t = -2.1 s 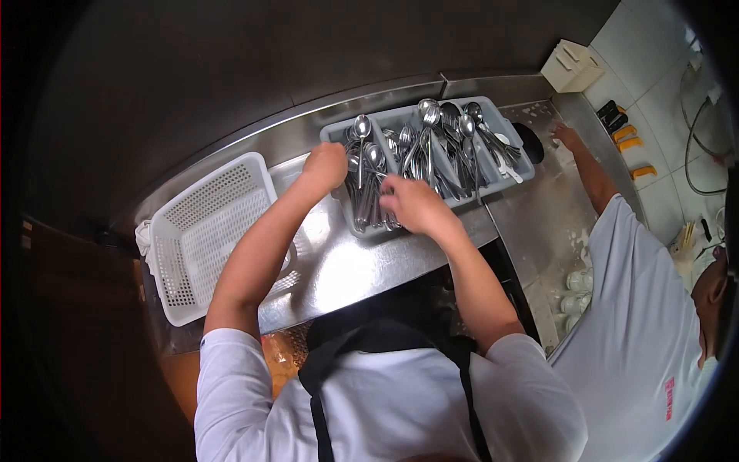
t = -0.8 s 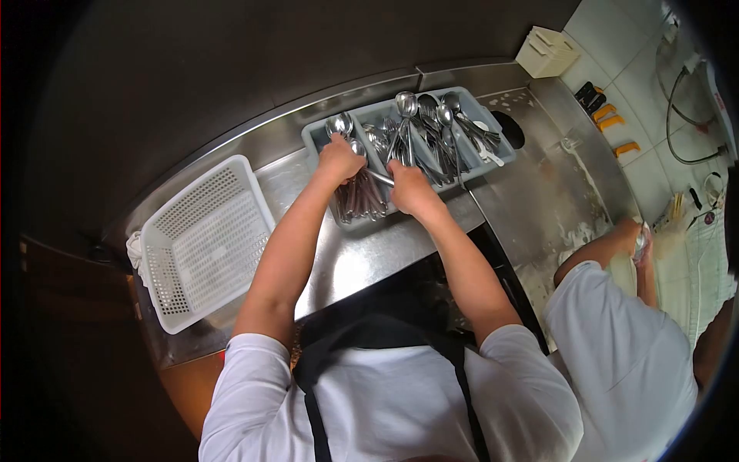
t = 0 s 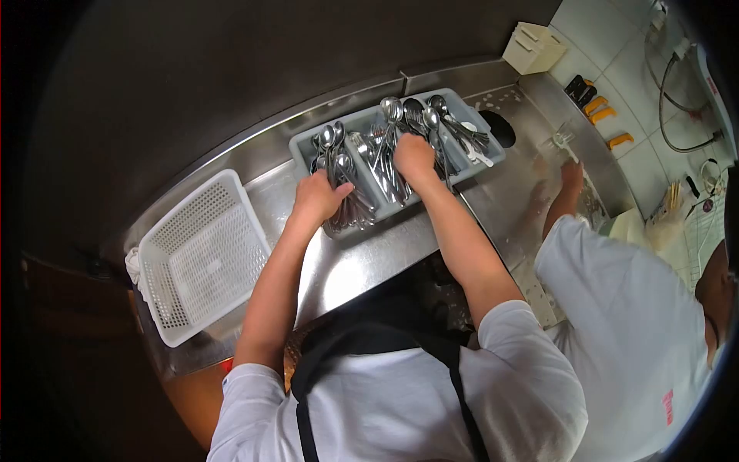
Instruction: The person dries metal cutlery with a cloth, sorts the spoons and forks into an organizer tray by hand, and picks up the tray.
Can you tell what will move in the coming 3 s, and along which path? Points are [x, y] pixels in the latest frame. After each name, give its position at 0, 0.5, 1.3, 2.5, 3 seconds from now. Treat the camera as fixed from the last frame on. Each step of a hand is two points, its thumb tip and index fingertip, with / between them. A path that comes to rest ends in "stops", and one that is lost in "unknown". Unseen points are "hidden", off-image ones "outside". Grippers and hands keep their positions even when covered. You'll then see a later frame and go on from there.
large metal spoon: [394, 124] [408, 100] [411, 121] hidden hidden
left hand: [349, 186]/[327, 186] [340, 175]/[315, 171] [331, 179]/[318, 174] [327, 179]/[313, 169] [328, 218]/[313, 203]
right hand: [402, 145]/[403, 149] [410, 126]/[418, 126] [394, 149]/[399, 151] [397, 173]/[403, 159] [412, 226]/[423, 211]

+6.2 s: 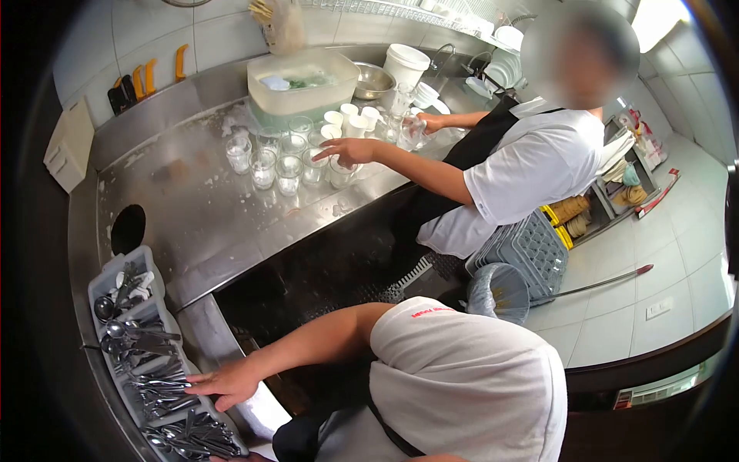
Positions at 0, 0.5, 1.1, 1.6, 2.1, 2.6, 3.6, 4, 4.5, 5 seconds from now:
right hand: [225, 411]/[188, 386] [227, 413]/[189, 387] [235, 416]/[190, 391] [238, 414]/[190, 391] [239, 414]/[191, 390] [239, 415]/[189, 391] [372, 235]/[359, 227] [399, 337]/[398, 334] [389, 313]/[390, 308] [358, 303]/[353, 307]

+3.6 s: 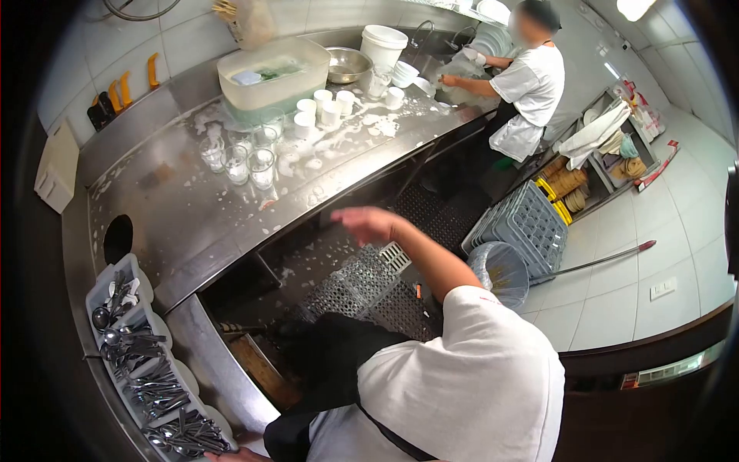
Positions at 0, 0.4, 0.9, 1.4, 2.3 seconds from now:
right hand: [344, 223]/[333, 216] [390, 324]/[390, 322] [376, 301]/[378, 295] [341, 292]/[338, 296] [101, 295]/[103, 277]

